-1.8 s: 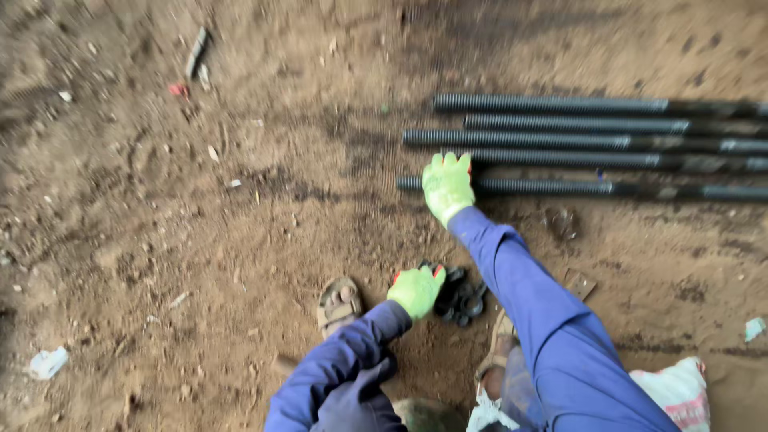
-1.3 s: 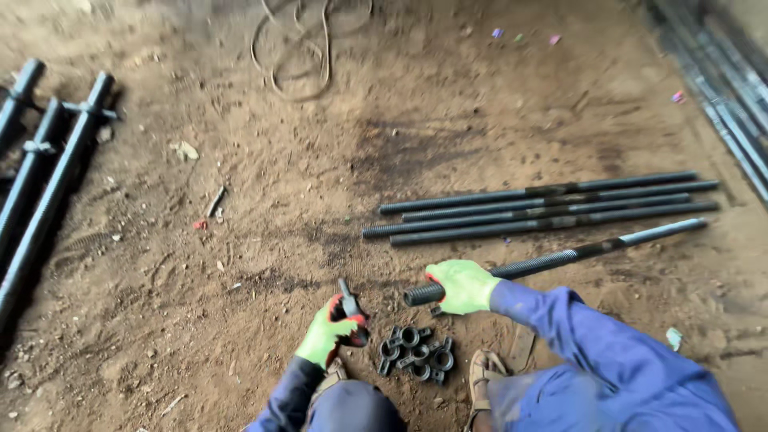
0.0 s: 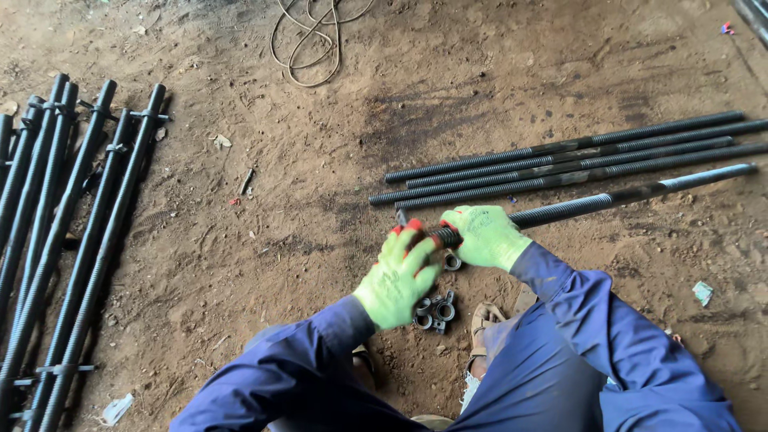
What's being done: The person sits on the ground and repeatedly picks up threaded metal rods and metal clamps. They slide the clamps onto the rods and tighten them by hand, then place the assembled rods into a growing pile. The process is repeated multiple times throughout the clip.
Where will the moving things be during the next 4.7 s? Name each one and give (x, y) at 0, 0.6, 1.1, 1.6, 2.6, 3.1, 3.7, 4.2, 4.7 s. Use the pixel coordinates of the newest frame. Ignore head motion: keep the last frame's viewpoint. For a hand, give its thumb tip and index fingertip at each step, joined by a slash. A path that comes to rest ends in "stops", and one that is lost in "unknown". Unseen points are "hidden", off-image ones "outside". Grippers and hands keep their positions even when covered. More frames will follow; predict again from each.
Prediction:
threaded metal rod: (606, 200) (596, 200) (592, 201) (590, 204) (590, 208) (588, 211) (574, 208) (542, 204) (538, 206)
metal wing nut clamp: (406, 228) (415, 235) (414, 245) (413, 241) (423, 244) (419, 245) (431, 227) (360, 206) (366, 209)
left hand: (421, 290)/(440, 258) (428, 255)/(418, 217) (405, 226)/(393, 231) (398, 198)/(408, 215) (420, 226)/(421, 254) (413, 226)/(400, 229) (432, 238)/(421, 241) (370, 230)/(324, 190) (381, 234)/(381, 236)
right hand: (455, 246)/(449, 229) (451, 245)/(447, 227) (450, 244)/(441, 227) (446, 251)/(445, 231) (449, 250)/(445, 234) (441, 254)/(442, 237) (512, 227)/(516, 212) (476, 209)/(482, 194) (469, 215)/(474, 201)

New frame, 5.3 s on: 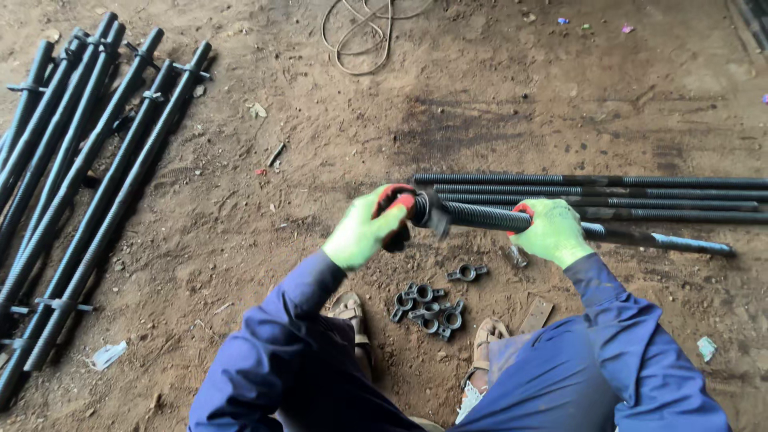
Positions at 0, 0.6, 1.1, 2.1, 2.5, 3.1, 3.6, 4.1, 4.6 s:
threaded metal rod: (582, 230) (531, 222) (488, 197) (552, 201) (556, 208) (556, 205) (553, 210) (557, 206) (559, 204)
metal wing nut clamp: (432, 212) (433, 197) (436, 178) (424, 186) (423, 190) (434, 191) (434, 195) (442, 191) (445, 194)
left hand: (404, 202)/(410, 203) (417, 195)/(411, 181) (420, 159)/(419, 171) (397, 165)/(389, 185) (400, 174)/(395, 196) (399, 168)/(396, 187) (399, 173)/(395, 194) (399, 172)/(397, 191) (395, 172)/(395, 187)
right hand: (509, 231)/(515, 216) (440, 212)/(447, 163) (447, 284)/(440, 269) (451, 316)/(457, 306) (450, 208)/(458, 179) (463, 325)/(469, 321) (451, 227)/(459, 212) (450, 211)/(453, 188) (470, 276)/(478, 267)

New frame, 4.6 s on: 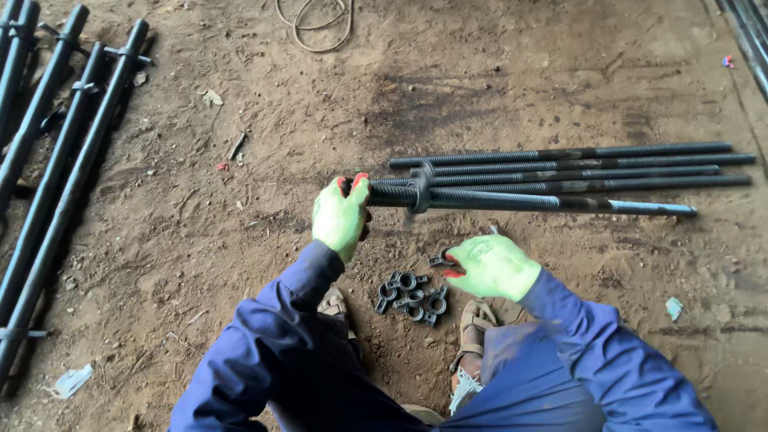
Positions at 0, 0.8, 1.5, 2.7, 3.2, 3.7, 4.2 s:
threaded metal rod: (542, 203) (572, 215) (743, 246) (579, 254) (583, 240) (572, 240) (568, 247)
metal wing nut clamp: (421, 192) (451, 207) hidden (708, 283) (704, 261) (684, 234) hidden
metal wing nut clamp: (414, 296) (414, 296) (414, 296) (414, 296) (414, 296) (412, 299) (345, 222)
left hand: (365, 177)/(367, 192) (387, 203)/(388, 204) (417, 232)/(397, 195) (433, 223)/(430, 212) (404, 317)/(408, 303) (417, 310)/(413, 302) (348, 211)/(350, 213)
right hand: (453, 278)/(461, 267) (554, 221)/(566, 196) outside (467, 260)/(474, 218) (460, 240)/(468, 230) (455, 260)/(460, 248) (459, 260)/(470, 238)

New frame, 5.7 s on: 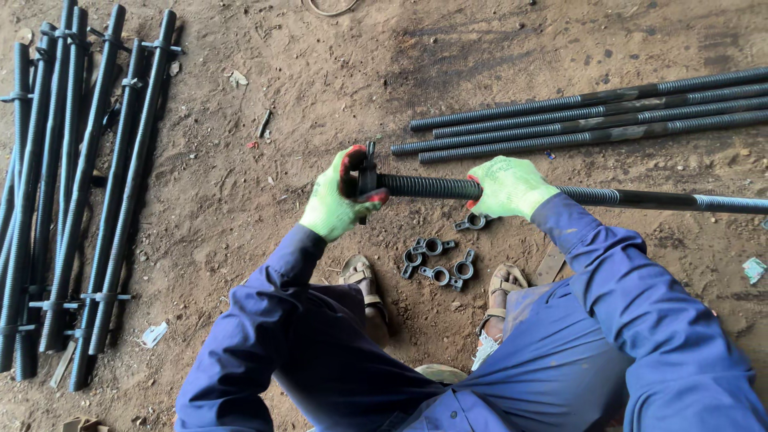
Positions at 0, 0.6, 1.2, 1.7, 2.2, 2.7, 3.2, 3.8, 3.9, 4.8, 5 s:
threaded metal rod: (600, 197) (602, 192) (601, 193) (599, 190) (614, 194) (602, 191) (515, 174) (511, 166) (511, 169) (509, 156) (507, 159)
metal wing nut clamp: (367, 182) (372, 180) (376, 179) (379, 177) (383, 177) (383, 176) (401, 163) (397, 163) (395, 167) (403, 146) (417, 150)
left hand: (384, 198)/(365, 151) (337, 149)/(345, 133) (359, 166)/(358, 165) (350, 176)/(355, 158) (384, 194)/(390, 158) (384, 166)/(367, 173) (409, 140)/(374, 141) (376, 141)/(380, 173) (378, 136)/(389, 176) (399, 146)/(394, 155) (407, 132)/(409, 144)
right hand: (472, 209)/(477, 196) (475, 206)/(482, 193) (476, 206)/(482, 191) (477, 202)/(486, 188) (476, 207)/(481, 192) (473, 200)/(480, 186) (474, 194)/(481, 178) (487, 188)/(484, 170) (486, 191)/(484, 174) (487, 174)/(490, 155) (488, 179)/(490, 161)

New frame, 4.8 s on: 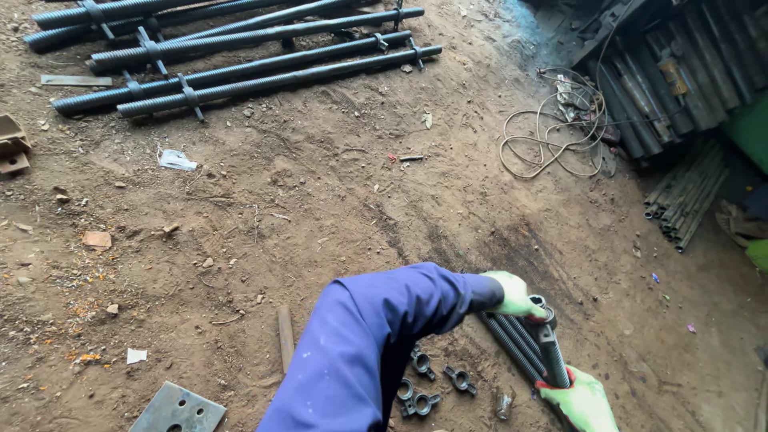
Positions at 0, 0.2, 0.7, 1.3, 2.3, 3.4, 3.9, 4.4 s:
threaded metal rod: (564, 396) (559, 395) (551, 385) (551, 370) outside stops
metal wing nut clamp: (540, 319) (537, 328) (550, 346) (554, 343) (538, 332) (538, 335) (535, 347) (546, 337)
left hand: (547, 321)/(517, 311) (554, 317)/(528, 315) (550, 314)/(538, 315) (556, 321)/(550, 318) (537, 303)/(518, 293) (532, 301)/(511, 293) stops
right hand: (538, 388)/(548, 378) (533, 391)/(542, 380) (572, 327)/(558, 310) (568, 300)/(555, 289) (556, 374)/(570, 365) (605, 366)/(633, 357) (458, 386)/(463, 382) (608, 383)/(643, 381)

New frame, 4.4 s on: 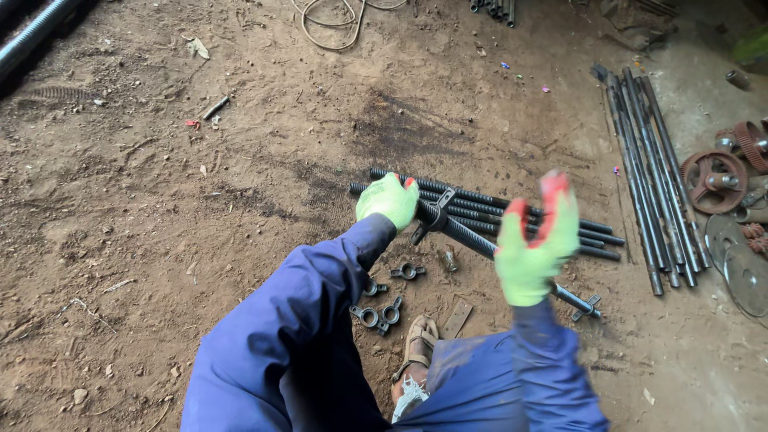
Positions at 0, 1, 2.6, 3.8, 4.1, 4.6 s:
threaded metal rod: (510, 260) (513, 266) (558, 272) (86, 73) outside outside
metal wing nut clamp: (587, 308) (590, 308) hidden hidden outside hidden
metal wing nut clamp: (434, 215) (437, 218) (526, 238) (145, 318) outside hidden
left hand: (413, 181)/(396, 185) (404, 180)/(389, 187) (520, 250)/(521, 239) (174, 365)/(163, 379) outside (274, 223)/(253, 223)
right hand: (498, 218)/(521, 197) (420, 336)/(427, 328) (548, 274)/(553, 268) (281, 264)/(246, 214) (399, 254)/(384, 217) (481, 262)/(472, 234)

